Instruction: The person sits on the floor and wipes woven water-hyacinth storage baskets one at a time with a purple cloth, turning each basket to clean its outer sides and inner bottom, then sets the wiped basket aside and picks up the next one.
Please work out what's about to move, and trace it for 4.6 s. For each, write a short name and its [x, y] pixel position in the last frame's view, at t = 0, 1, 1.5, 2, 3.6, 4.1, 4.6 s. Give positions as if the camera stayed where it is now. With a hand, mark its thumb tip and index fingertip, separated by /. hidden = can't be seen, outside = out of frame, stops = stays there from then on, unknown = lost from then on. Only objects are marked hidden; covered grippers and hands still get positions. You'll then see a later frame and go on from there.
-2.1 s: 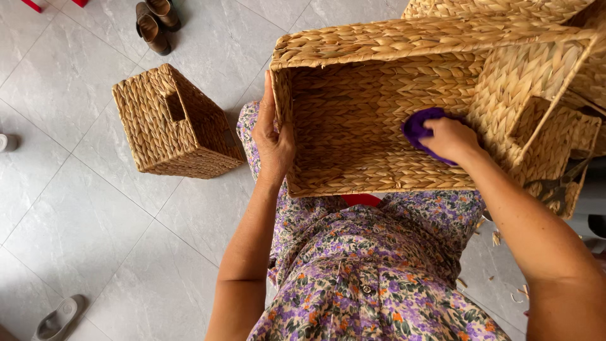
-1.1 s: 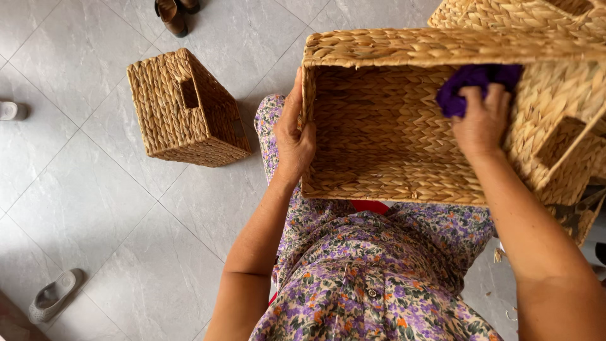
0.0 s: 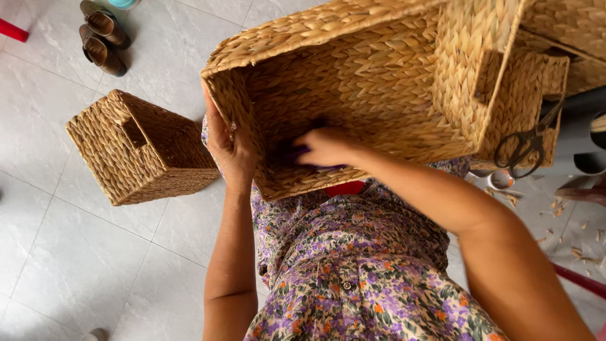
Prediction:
purple cloth: [301, 152] [293, 172] [456, 124] [497, 133] [430, 85] [437, 83] [461, 72]
woven water-hyacinth basket: [360, 95] [346, 96] [337, 97] [329, 88] hidden hidden hidden
left hand: [238, 123]/[206, 84] [231, 126]/[199, 86] [240, 153]/[227, 124] [232, 149]/[225, 123] unknown
right hand: [303, 163]/[296, 149] [298, 207]/[288, 186] [476, 121]/[472, 100] [540, 111]/[511, 107] [448, 65]/[445, 62] [455, 63]/[451, 62] [484, 49]/[478, 44]

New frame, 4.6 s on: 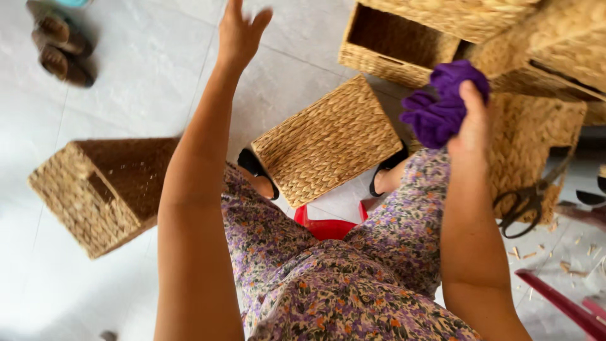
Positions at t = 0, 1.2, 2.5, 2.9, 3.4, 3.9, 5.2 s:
purple cloth: [445, 104] [455, 68] [568, 127] [336, 155] [350, 140] [265, 193] [361, 130]
woven water-hyacinth basket: [104, 192] [79, 174] [336, 201] [325, 233] [316, 229] [340, 222] [321, 233]
left hand: [275, 10]/outside [26, 165]/[22, 139] [349, 95]/[343, 91] [280, 115]/[273, 115] [281, 114]/[274, 113] [275, 115]/[277, 115] [275, 115]/[270, 116]
right hand: [469, 85]/[464, 74] [476, 45]/[478, 34] outside [313, 185]/[327, 175] [347, 165]/[356, 161] [256, 248]/[248, 238] [363, 153]/[364, 143]

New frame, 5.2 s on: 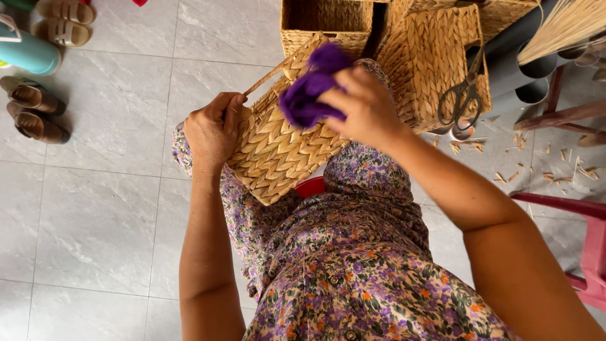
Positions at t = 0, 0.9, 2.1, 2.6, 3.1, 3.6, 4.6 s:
purple cloth: [312, 90] [337, 72] [266, 137] [348, 78] [372, 102] [444, 43] [201, 186]
woven water-hyacinth basket: [284, 128] [296, 120] [309, 108] [297, 120] [275, 146] [274, 114] [305, 109]
left hand: [241, 95]/[238, 99] [251, 91]/[250, 93] [251, 89]/[246, 91] [284, 69]/[285, 69] [305, 51]/[292, 73] [85, 150]/[116, 150] [186, 110]/[197, 124]
right hand: [321, 111]/[317, 98] [340, 94]/[336, 77] [269, 187]/[262, 169] [354, 86]/[359, 71] [377, 94]/[370, 83] [456, 19]/[437, 1] [228, 215]/[210, 201]

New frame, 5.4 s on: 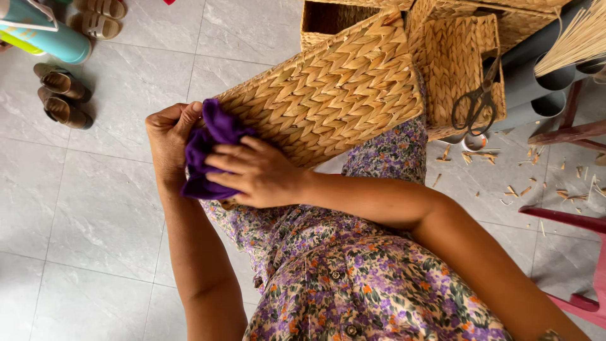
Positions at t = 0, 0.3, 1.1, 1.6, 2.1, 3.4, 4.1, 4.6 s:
purple cloth: [213, 152] [278, 98] [264, 159] [346, 85] [293, 105] [293, 116] [374, 48] [264, 149]
woven water-hyacinth basket: [312, 104] [308, 108] [322, 94] [317, 98] [316, 98] [316, 101] [313, 107] [317, 101]
left hand: [198, 103]/[202, 115] [201, 98]/[204, 108] [215, 88]/[222, 99] [223, 83]/[228, 95] [213, 94]/[219, 100] [211, 95]/[215, 104] [212, 99]/[216, 105] [211, 103]/[216, 109]
right hand: [233, 199]/[215, 176] [297, 125]/[287, 112] [288, 186]/[271, 171] [350, 116]/[339, 98] [310, 132]/[300, 119] [300, 153]/[290, 142] [374, 78]/[369, 59] [285, 170]/[263, 158]

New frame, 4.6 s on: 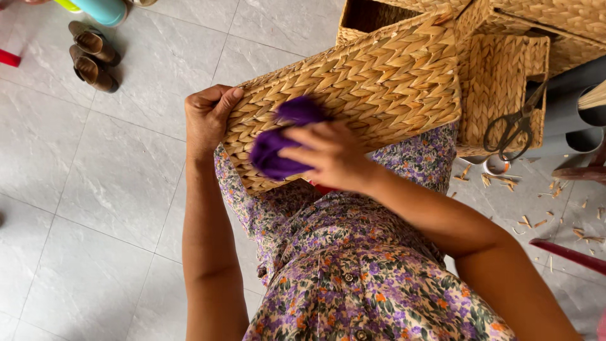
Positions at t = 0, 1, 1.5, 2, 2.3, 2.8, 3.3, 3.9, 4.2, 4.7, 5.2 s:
purple cloth: [284, 142] [407, 77] [470, 89] [499, 109] [549, 70] [445, 108] [295, 126] [329, 120] [310, 128] [339, 117] [388, 84]
woven water-hyacinth basket: [343, 102] [341, 103] [354, 97] [352, 112] [403, 101] [351, 113] [352, 106] stops
left hand: [240, 89]/[243, 96] [253, 83]/[256, 87] [333, 60]/[313, 75] [500, 29]/[474, 33] outside/[420, 18] [285, 64]/[285, 93] [274, 73]/[290, 85] [275, 72]/[287, 92] [269, 74]/[283, 90] [273, 70]/[289, 88] [277, 70]/[293, 82]
right hand: [301, 166]/[282, 151] [415, 90]/[410, 73] [479, 75]/[474, 68] [514, 95]/[508, 78] [564, 42]/[539, 25] [457, 90]/[452, 77] [293, 162]/[275, 137] [325, 151]/[309, 134] [316, 157]/[296, 140] [335, 155]/[321, 139] [397, 105]/[385, 88]

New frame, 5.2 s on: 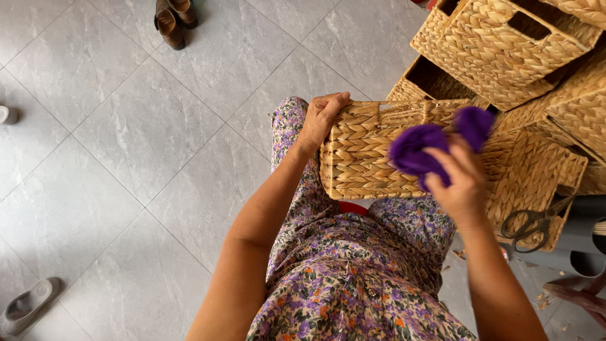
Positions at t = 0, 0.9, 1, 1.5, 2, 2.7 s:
purple cloth: [436, 147] [445, 143] [434, 143] [382, 158] [404, 164] [461, 165]
left hand: [346, 95]/[353, 111] [348, 92]/[356, 108] [346, 92]/[354, 108] [339, 93]/[351, 106] [343, 91]/[351, 106] [436, 106]/[425, 103]
right hand: [436, 167]/[432, 149] [442, 159]/[442, 140] [428, 160]/[431, 143] [366, 179]/[360, 164] [371, 186]/[368, 167] [462, 175]/[469, 160]

